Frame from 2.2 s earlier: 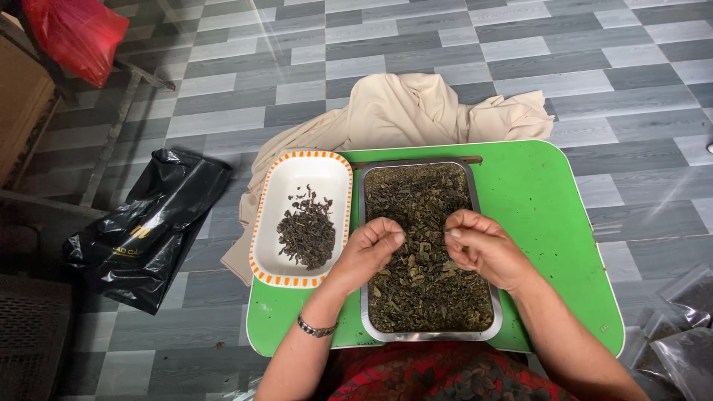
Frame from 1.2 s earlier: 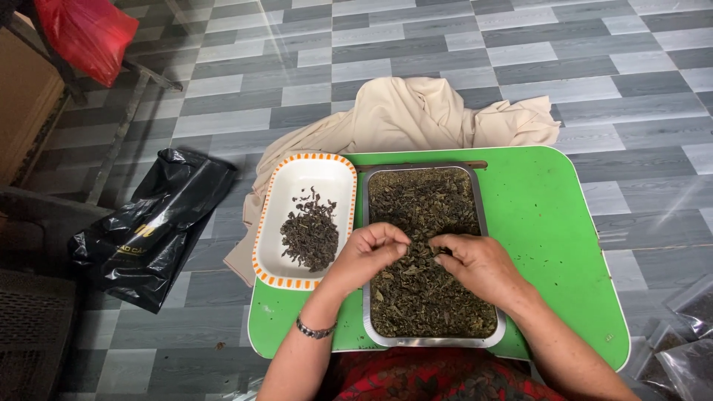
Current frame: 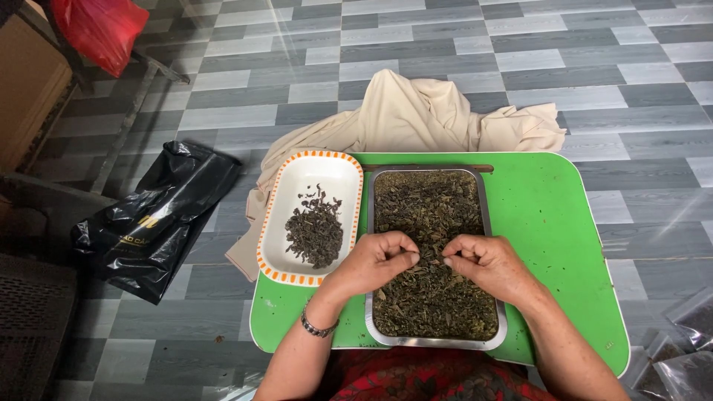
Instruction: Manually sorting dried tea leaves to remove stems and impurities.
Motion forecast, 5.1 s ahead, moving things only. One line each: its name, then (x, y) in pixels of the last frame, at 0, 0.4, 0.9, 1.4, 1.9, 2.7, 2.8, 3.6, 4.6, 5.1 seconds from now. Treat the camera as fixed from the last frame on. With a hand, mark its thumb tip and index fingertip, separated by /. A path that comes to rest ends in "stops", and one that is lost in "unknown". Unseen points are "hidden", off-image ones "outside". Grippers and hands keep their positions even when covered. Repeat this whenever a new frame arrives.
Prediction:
left hand: (414, 258)/(418, 257) (416, 247)/(417, 259) (397, 245)/(409, 244) (412, 256)/(416, 251) (417, 257)/(419, 251) (418, 260)/(420, 253) (417, 257)/(420, 252) (415, 253)/(425, 247) (417, 262)/(415, 262) (423, 263)/(425, 258)
right hand: (447, 263)/(443, 259) (444, 278)/(440, 273) (447, 265)/(447, 268) (445, 272)/(443, 274) (460, 253)/(459, 251) (455, 260)/(452, 260) (462, 249)/(463, 251) (451, 259)/(443, 257) (458, 250)/(449, 245) (450, 243)/(434, 227)

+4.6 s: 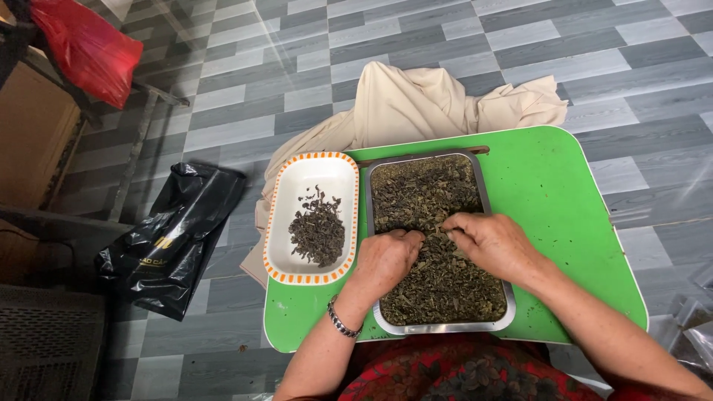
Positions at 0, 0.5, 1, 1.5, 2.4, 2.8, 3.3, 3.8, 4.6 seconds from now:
left hand: (415, 250)/(414, 251) (421, 251)/(423, 246) (416, 240)/(420, 239) (416, 233)/(418, 237) (398, 232)/(395, 226) (409, 233)/(408, 230) (416, 241)/(419, 237) (425, 248)/(429, 242) (428, 255)/(433, 250)
right hand: (453, 234)/(444, 230) (445, 227)/(428, 214) (453, 212)/(443, 212) (449, 212)/(443, 218) (442, 220)/(440, 223) (439, 240)/(436, 247) (436, 225)/(435, 228) (445, 204)/(436, 220) (453, 246)/(451, 253)

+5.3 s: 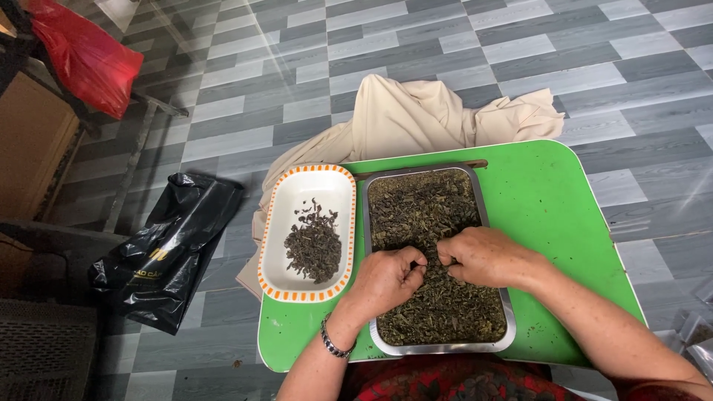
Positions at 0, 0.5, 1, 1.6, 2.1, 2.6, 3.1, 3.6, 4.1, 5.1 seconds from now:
left hand: (419, 271)/(422, 264) (417, 257)/(421, 253) (393, 256)/(402, 250) (402, 250)/(403, 258) (405, 243)/(406, 251) (412, 265)/(417, 258) (414, 266)/(419, 261) (414, 268)/(415, 266) (413, 268)/(411, 271) (409, 265)/(408, 263)
right hand: (452, 270)/(448, 269) (438, 244)/(437, 252) (444, 215)/(439, 241) (432, 265)/(425, 262) (428, 251)/(430, 258) (438, 241)/(433, 254) (441, 263)/(434, 266) (435, 256)/(431, 265) (445, 220)/(435, 227) (418, 248)/(412, 240)

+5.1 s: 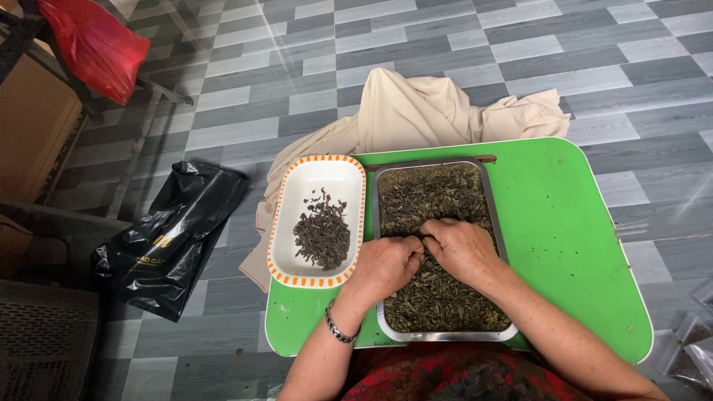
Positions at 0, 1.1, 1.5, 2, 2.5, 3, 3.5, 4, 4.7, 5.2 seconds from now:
left hand: (417, 257)/(416, 256) (428, 265)/(434, 264) (415, 258)/(423, 253) (415, 271)/(419, 263) (417, 271)/(419, 266) (418, 266)/(417, 265) (401, 234)/(404, 237) (422, 252)/(425, 250) (427, 272)/(422, 264) (429, 271)/(423, 263)
right hand: (426, 242)/(420, 234) (469, 255)/(462, 251) (448, 276)/(437, 271) (447, 272)/(440, 275) (457, 262)/(451, 260) (478, 239)/(471, 249) (453, 271)/(447, 264) (453, 270)/(448, 269) (467, 250)/(467, 252) (352, 222)/(351, 217)

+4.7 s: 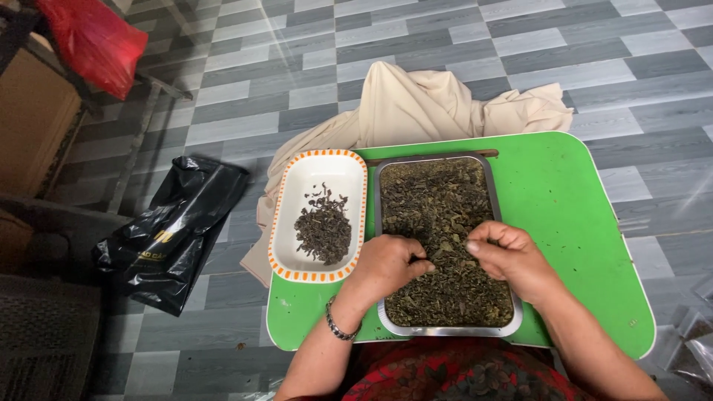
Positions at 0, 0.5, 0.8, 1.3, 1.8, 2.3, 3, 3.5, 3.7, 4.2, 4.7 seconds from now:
left hand: (430, 266)/(425, 258) (431, 266)/(426, 258) (429, 259)/(419, 253) (427, 256)/(422, 253) (401, 223)/(403, 225) (315, 198)/(313, 202) (330, 190)/(312, 173) (453, 268)/(428, 216) (471, 283)/(455, 226) (450, 227)/(452, 230) (461, 248)/(455, 243)
right hand: (470, 244)/(470, 246) (355, 216)/(354, 211) (316, 227)/(312, 223) (317, 234)/(308, 229) (491, 178)/(487, 177) (501, 172)/(496, 172) (494, 175)/(490, 175) (492, 176)/(486, 176) (492, 175)/(486, 178) stops

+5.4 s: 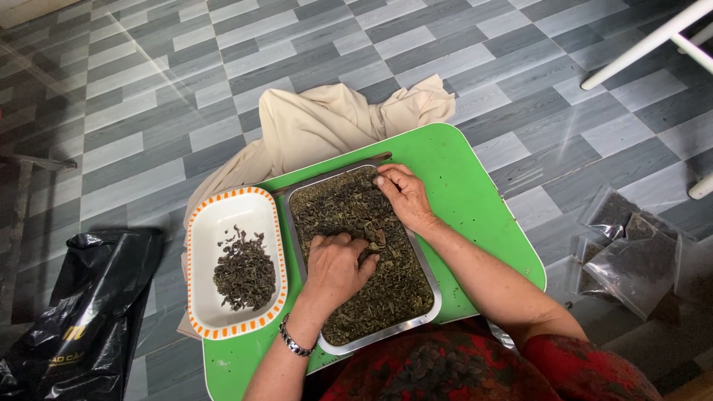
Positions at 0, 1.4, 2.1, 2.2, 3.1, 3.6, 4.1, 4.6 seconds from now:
left hand: (374, 258)/(366, 247) (354, 239)/(359, 240) (343, 237)/(351, 240) (340, 240)/(351, 242) (356, 255)/(358, 246) (335, 244)/(337, 238) (336, 245)/(334, 237) (340, 249)/(339, 241)
right hand: (378, 178)/(374, 181) (377, 178)/(374, 183) (376, 176)/(372, 180) (375, 177)/(372, 181) (373, 185)/(371, 184) (361, 222)/(358, 225) (361, 254)/(358, 247) (362, 252)/(365, 249)

